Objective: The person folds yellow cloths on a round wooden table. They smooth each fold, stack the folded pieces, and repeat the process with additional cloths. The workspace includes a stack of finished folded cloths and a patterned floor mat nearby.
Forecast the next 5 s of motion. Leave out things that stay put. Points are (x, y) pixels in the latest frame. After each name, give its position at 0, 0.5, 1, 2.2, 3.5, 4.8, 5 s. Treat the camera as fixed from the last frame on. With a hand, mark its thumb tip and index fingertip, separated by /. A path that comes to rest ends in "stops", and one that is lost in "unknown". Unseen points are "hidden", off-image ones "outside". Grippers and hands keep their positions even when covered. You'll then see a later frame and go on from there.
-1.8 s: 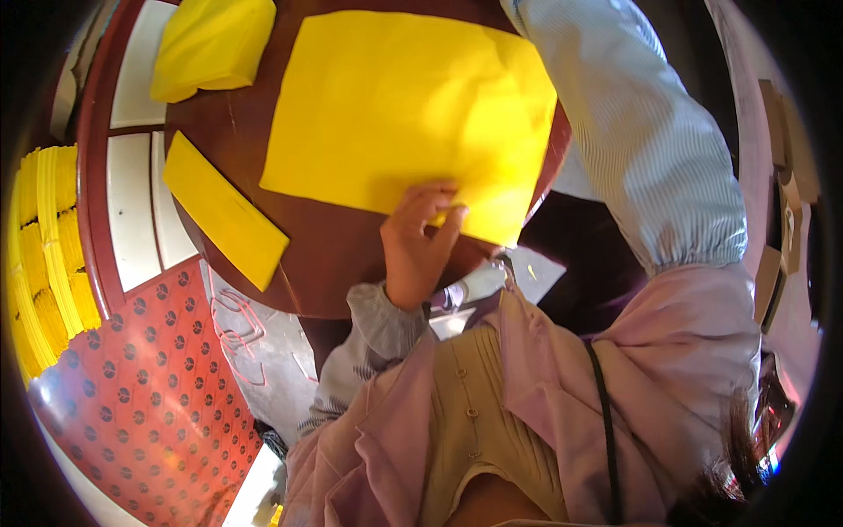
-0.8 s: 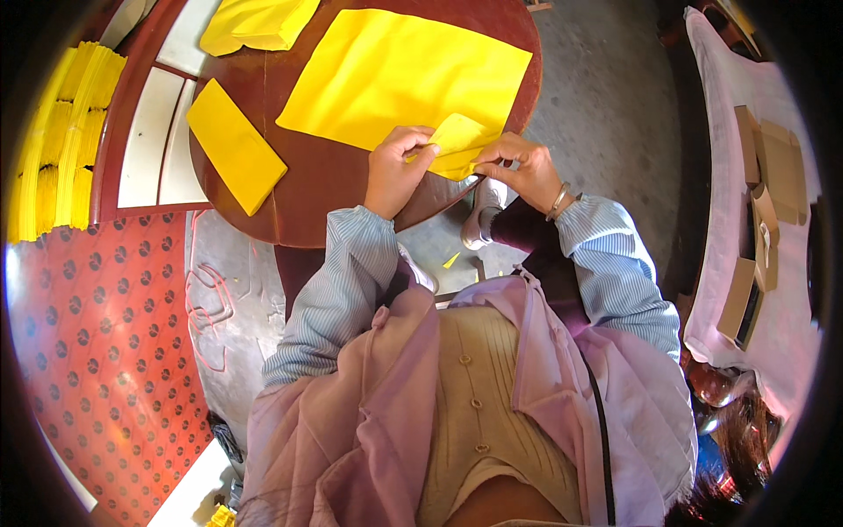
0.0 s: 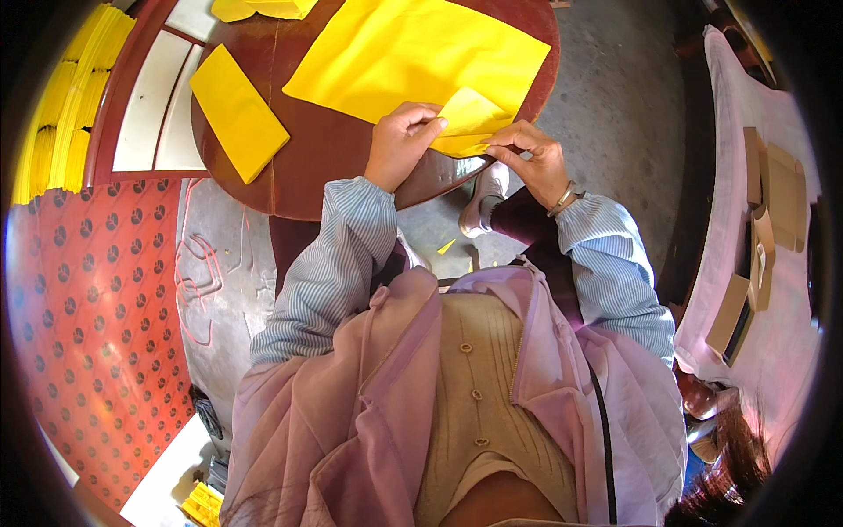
left hand: (441, 125)/(438, 119) (441, 146)/(451, 126) (448, 132)/(442, 122) (445, 126)/(442, 120) (446, 128)/(442, 122) (454, 149)/(453, 129) (455, 141)/(452, 128)
right hand: (489, 152)/(490, 142) (486, 149)/(491, 140) (487, 148)/(497, 142) (490, 157)/(488, 145) (489, 156)/(490, 146) (485, 135)/(487, 127) (480, 60)/(480, 54)

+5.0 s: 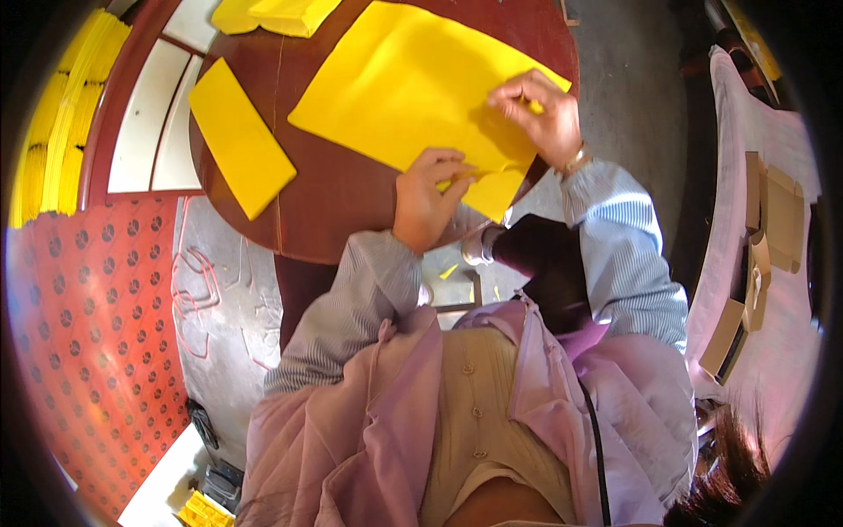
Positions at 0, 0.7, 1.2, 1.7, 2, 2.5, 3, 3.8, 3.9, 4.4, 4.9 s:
left hand: (468, 182)/(466, 168) (467, 180)/(463, 168) (462, 169)/(454, 156) (458, 174)/(459, 157) (464, 181)/(464, 162) (463, 171)/(456, 156) (453, 179)/(452, 165) (455, 177)/(454, 162) (452, 185)/(459, 165) (450, 196)/(466, 170) (452, 192)/(461, 168)
right hand: (499, 96)/(499, 89) (527, 22)/(528, 21) (505, 214)/(498, 202) (504, 191)/(501, 180) (501, 189)/(504, 177) (505, 215)/(496, 199) (498, 197)/(500, 189) stops

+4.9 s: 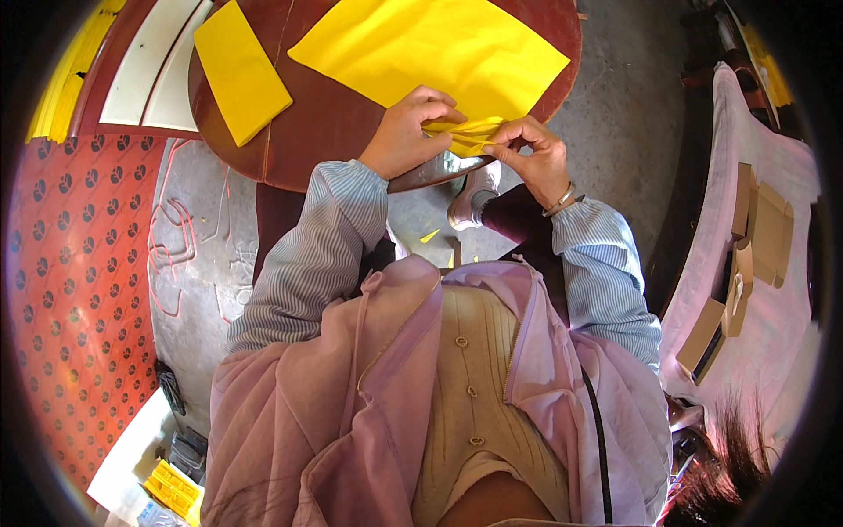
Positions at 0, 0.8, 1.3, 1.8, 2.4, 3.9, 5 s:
left hand: (446, 139)/(457, 118) (458, 135)/(452, 124) (455, 142)/(450, 134) (458, 127)/(451, 115) stops
right hand: (487, 149)/(495, 141) (513, 114)/(515, 110) outside (503, 164)/(501, 148) (490, 147)/(491, 138) (487, 149)/(496, 136) (491, 153)/(496, 145)

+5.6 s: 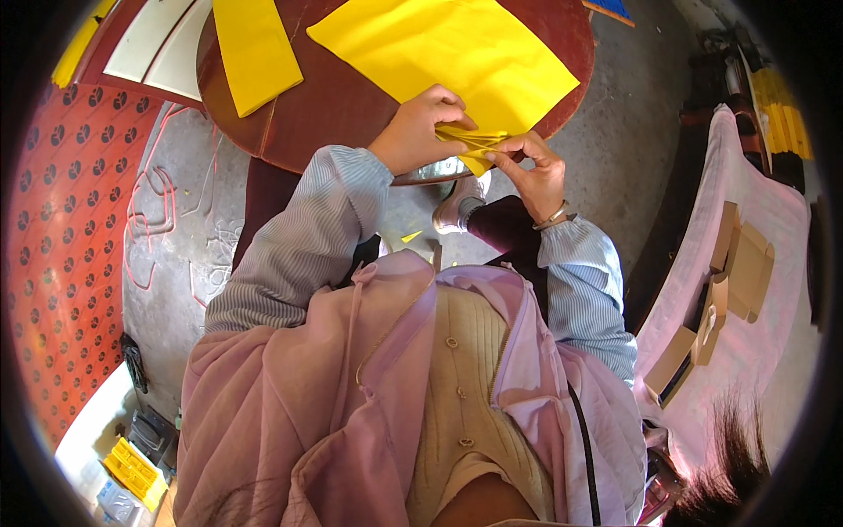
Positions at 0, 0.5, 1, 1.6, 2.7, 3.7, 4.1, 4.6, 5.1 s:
left hand: (461, 139)/(464, 125) (460, 128)/(459, 118) (462, 135)/(461, 123) (460, 127)/(460, 118) (464, 129)/(459, 120) (460, 148)/(470, 132) (460, 154)/(473, 142) (462, 136)/(457, 125) (455, 129)/(449, 118)
right hand: (489, 156)/(496, 148) (491, 157)/(496, 150) (488, 154)/(499, 148) (490, 157)/(496, 150) (488, 159)/(496, 152) (506, 134)/(511, 129) outside (515, 153)/(517, 146) (487, 159)/(486, 152)

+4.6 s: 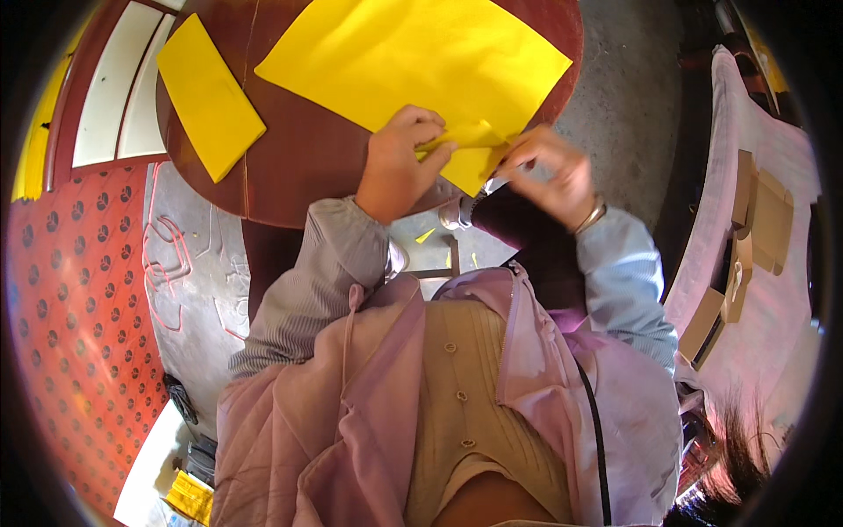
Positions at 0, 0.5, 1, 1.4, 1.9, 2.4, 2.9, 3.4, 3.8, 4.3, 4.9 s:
left hand: (450, 148)/(442, 135) (440, 139)/(432, 127) (432, 163)/(442, 131) (444, 154)/(438, 131) (445, 142)/(438, 127) (443, 144)/(439, 130) (445, 154)/(443, 135) (440, 140)/(440, 127) (433, 154)/(448, 134) (449, 147)/(446, 134) (445, 151)/(440, 140)
right hand: (510, 157)/(511, 151) (481, 166)/(479, 159) (478, 161)/(482, 152) (475, 163)/(485, 152) (475, 171)/(480, 146) (476, 171)/(483, 159) (474, 169)/(482, 157) (477, 171)/(482, 161) (475, 167)/(482, 157) (480, 167)/(487, 155) (529, 24)/(525, 13)

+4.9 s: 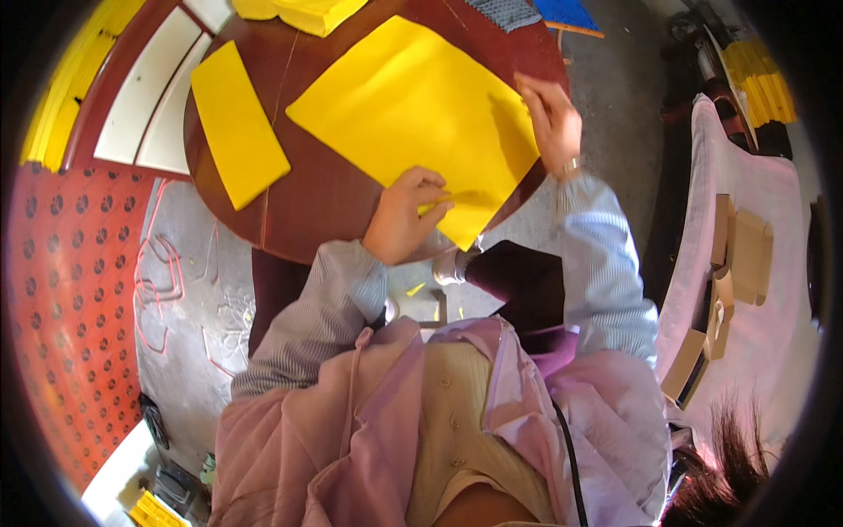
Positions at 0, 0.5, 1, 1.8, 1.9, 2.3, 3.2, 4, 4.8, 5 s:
large yellow cloth sheets: (421, 121) (424, 120) (428, 123) (422, 119) (421, 118) (421, 118) (418, 128) (419, 134) stops
left hand: (446, 207)/(442, 197) (443, 213)/(444, 203) (447, 199)/(440, 187) (446, 200)/(441, 185) (446, 198)/(441, 185) (431, 209)/(450, 192) (488, 217)/(485, 195) (323, 128)/(321, 110) (326, 137)/(301, 91) (329, 141)/(304, 90)
right hand: (524, 95)/(522, 84) (510, 29)/(516, 29) (477, 242)/(470, 226) (476, 221)/(479, 208) (476, 224)/(478, 210) (475, 220)/(480, 213) (499, 211)/(499, 191) (524, 157)/(520, 154) (502, 172)/(532, 142) (502, 174)/(530, 143)

